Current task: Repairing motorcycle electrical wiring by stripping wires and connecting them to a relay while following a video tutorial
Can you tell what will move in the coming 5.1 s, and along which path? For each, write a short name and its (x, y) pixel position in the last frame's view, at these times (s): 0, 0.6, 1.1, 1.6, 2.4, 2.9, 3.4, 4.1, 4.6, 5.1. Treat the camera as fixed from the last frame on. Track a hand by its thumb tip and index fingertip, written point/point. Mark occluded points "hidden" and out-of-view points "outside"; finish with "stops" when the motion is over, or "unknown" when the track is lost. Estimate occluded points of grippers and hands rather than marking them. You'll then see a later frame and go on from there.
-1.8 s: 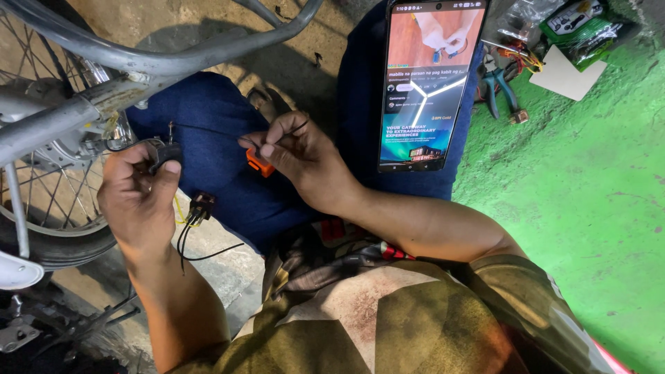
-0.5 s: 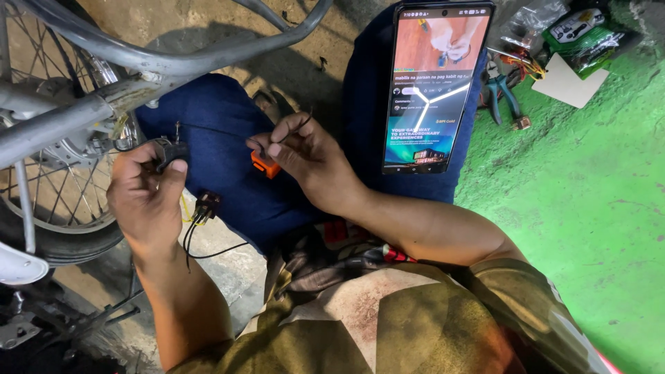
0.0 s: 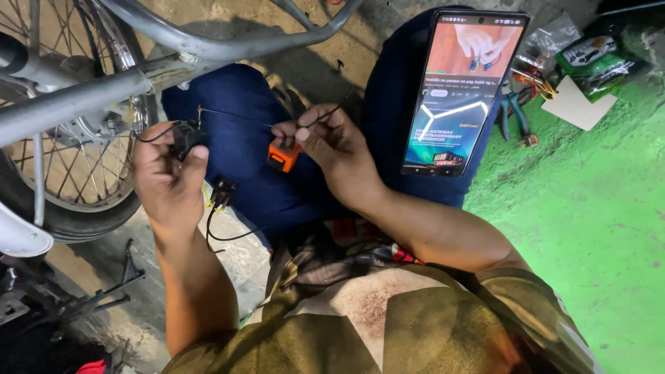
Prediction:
orange switch with black wires: (283, 156) (269, 165) (276, 155) (285, 149) (290, 147) (290, 146) (291, 145) (293, 144) (295, 141) (299, 120)
right hand: (299, 130)/(299, 122) (296, 137)/(297, 130) (305, 130)/(286, 133) (315, 125)/(284, 130) (316, 125)/(290, 123) (314, 123)/(291, 122) (315, 124)/(290, 125) (317, 127)/(290, 124) (313, 131)/(290, 123) (306, 140)/(290, 127)

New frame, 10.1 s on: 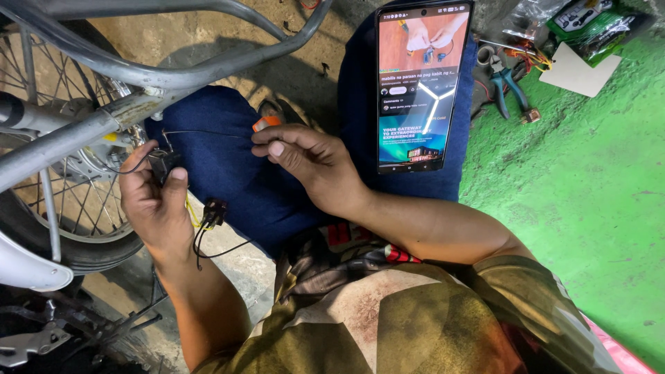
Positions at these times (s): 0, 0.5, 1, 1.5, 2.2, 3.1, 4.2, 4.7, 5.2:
black relay with wires and connector: (164, 165) (164, 165) (164, 165) (160, 173) (182, 177) (183, 170) (176, 142) (173, 138) (169, 128)
orange switch with black wires: (266, 125) (267, 124) (265, 125) (243, 155) (261, 151) (271, 140) (276, 155) stops
left hand: (178, 168)/(151, 148) (178, 168)/(150, 146) (179, 167)/(150, 146) (179, 176)/(148, 150) (137, 190)/(144, 158) (226, 196)/(188, 192) (196, 167)/(160, 156) (192, 165)/(149, 151) (183, 159)/(144, 134)
right hand: (273, 149)/(257, 141) (273, 147)/(258, 139) (274, 148)/(258, 139) (268, 149)/(260, 140) (286, 139)/(276, 131) (296, 132)/(283, 127) (288, 136)/(275, 130) stops

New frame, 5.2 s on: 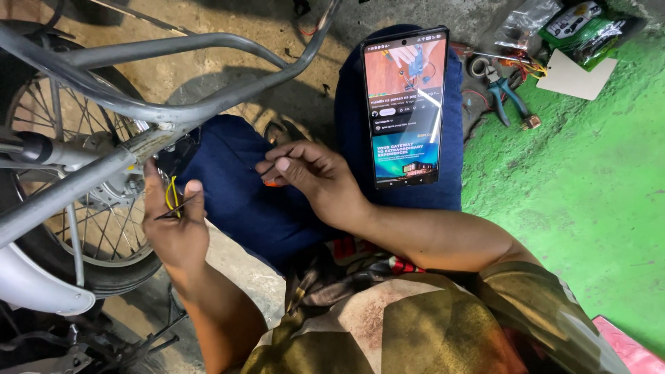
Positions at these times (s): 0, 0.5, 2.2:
left hand: (189, 184)/(152, 164) (183, 171)/(158, 164) outside
right hand: (280, 161)/(268, 156) (277, 162)/(267, 156) outside/(492, 30)

